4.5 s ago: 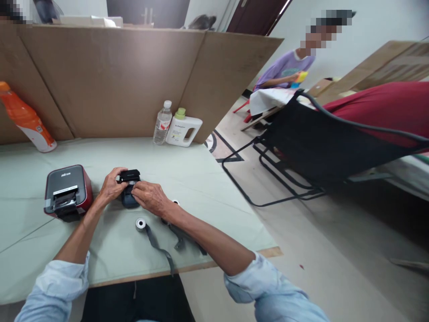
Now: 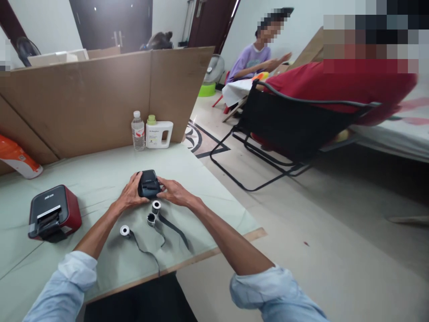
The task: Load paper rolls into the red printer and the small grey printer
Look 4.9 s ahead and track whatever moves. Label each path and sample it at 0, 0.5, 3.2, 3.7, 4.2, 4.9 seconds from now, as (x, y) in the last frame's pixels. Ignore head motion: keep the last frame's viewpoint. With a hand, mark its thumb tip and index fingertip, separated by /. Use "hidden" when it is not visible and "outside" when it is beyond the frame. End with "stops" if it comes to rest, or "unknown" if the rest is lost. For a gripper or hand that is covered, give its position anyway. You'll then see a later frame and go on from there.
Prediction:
red printer with black lid: (54, 213) (54, 213) (54, 213) (54, 213) (54, 217) (54, 223)
right hand: (158, 195)/(151, 180) (160, 196)/(159, 182) (244, 205)/(244, 217) (243, 214)/(246, 226) (113, 215)/(109, 202) (72, 233)/(61, 218)

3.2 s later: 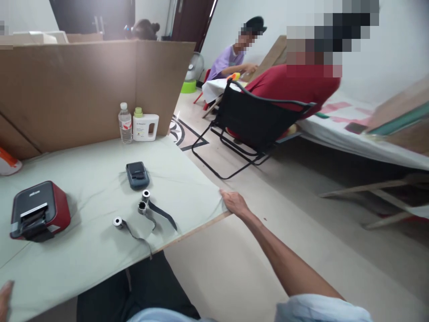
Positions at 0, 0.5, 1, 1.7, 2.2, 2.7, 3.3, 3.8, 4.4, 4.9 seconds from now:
red printer with black lid: (40, 211) (40, 211) (39, 215) (37, 222) (55, 204) (97, 191) (94, 191) (95, 189) (92, 187) (92, 187)
right hand: (219, 189)/(219, 199) (219, 196)/(221, 206) (104, 205)/(99, 193) (62, 228)/(48, 214) (77, 217)/(65, 200) (114, 203)/(104, 183) (113, 202)/(105, 179) (115, 200)/(107, 179) (115, 201)/(105, 181) (114, 199)/(103, 182)

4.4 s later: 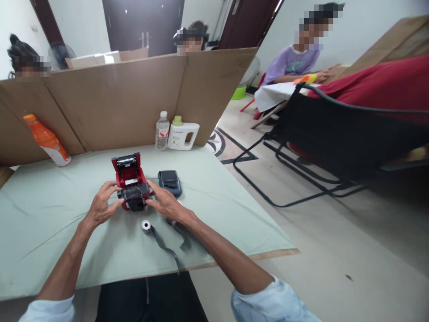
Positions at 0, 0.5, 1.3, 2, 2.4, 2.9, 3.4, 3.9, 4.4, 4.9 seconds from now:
paper roll with long black strip: (131, 182) (131, 182) (135, 187) (129, 177) (135, 171) (188, 190) (195, 202) stops
left hand: (121, 198)/(123, 191) (124, 191)/(126, 178) (126, 187)/(134, 188) (132, 183)/(132, 180) (135, 178)/(137, 174) (189, 190)/(194, 193) (192, 197)/(199, 194) (163, 212)/(168, 208) (146, 232)/(150, 216) (139, 228)/(148, 226)
right hand: (148, 201)/(141, 181) (147, 200)/(139, 182) (144, 191)/(134, 181) (132, 162)/(130, 168) (142, 153)/(143, 159) (242, 212)/(242, 215) (243, 247)/(241, 238) (232, 260)/(225, 257) (171, 262)/(172, 244) (178, 250)/(168, 248)

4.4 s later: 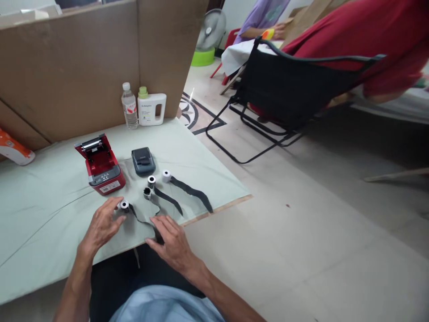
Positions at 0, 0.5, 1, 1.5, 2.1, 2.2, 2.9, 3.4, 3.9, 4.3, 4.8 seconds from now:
paper roll with black strip: (125, 206) (120, 211) (99, 188) (119, 219) (117, 226) (117, 226) (117, 237) (121, 237) (121, 237) (121, 227) (119, 224)
left hand: (122, 215)/(125, 200) (114, 214)/(123, 210) (85, 196)/(90, 189) (119, 235)/(114, 215) (121, 230)/(114, 215) (122, 231)/(115, 215) (120, 243)/(118, 210) (120, 239)/(115, 208) (123, 240)/(119, 210) (122, 228)/(115, 207) (120, 224)/(114, 206)
right hand: (148, 236)/(148, 220) (149, 225)/(140, 225) (125, 193)/(119, 181) (119, 218)/(117, 221) (121, 236)/(110, 217) (121, 230)/(111, 218) (114, 240)/(107, 233) (117, 239)/(109, 229) (116, 240)/(112, 233) (119, 230)/(113, 222) (117, 227)/(113, 219)

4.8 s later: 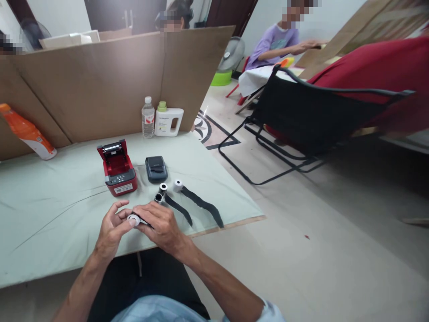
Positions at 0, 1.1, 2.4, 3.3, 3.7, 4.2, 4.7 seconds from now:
paper roll with black strip: (133, 220) (130, 232) (133, 226) (123, 207) (113, 175) (120, 169) (119, 171)
left hand: (136, 219)/(129, 203) (133, 236)/(130, 209) (135, 230)/(131, 206) (125, 210)/(130, 199) (106, 181)/(112, 174) (113, 171)/(118, 166) (101, 163)/(98, 154)
right hand: (133, 222)/(129, 214) (128, 233)/(124, 226) (131, 228)/(127, 219) (130, 206)/(123, 201) (121, 199)/(127, 173) (126, 182)/(123, 180) (123, 184)/(121, 183)

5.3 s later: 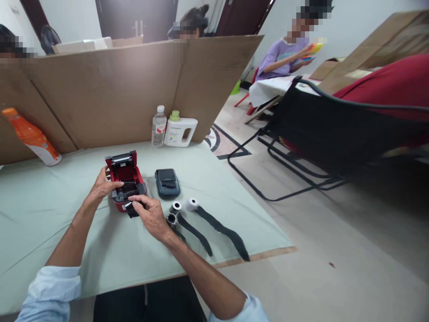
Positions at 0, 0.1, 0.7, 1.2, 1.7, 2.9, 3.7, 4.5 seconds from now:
left hand: (124, 182)/(112, 165) (124, 180)/(114, 165) (122, 180)/(113, 168) (124, 182)/(129, 184) (125, 181)/(132, 179) (122, 204)/(119, 184) (123, 205)/(119, 187) (125, 206)/(119, 186)
right hand: (132, 202)/(126, 200) (133, 203)/(127, 201) (131, 206)/(124, 202) (131, 207)/(124, 203) (131, 205)/(124, 201) (130, 207)/(127, 204) (139, 210)/(134, 199) (133, 208)/(134, 181)

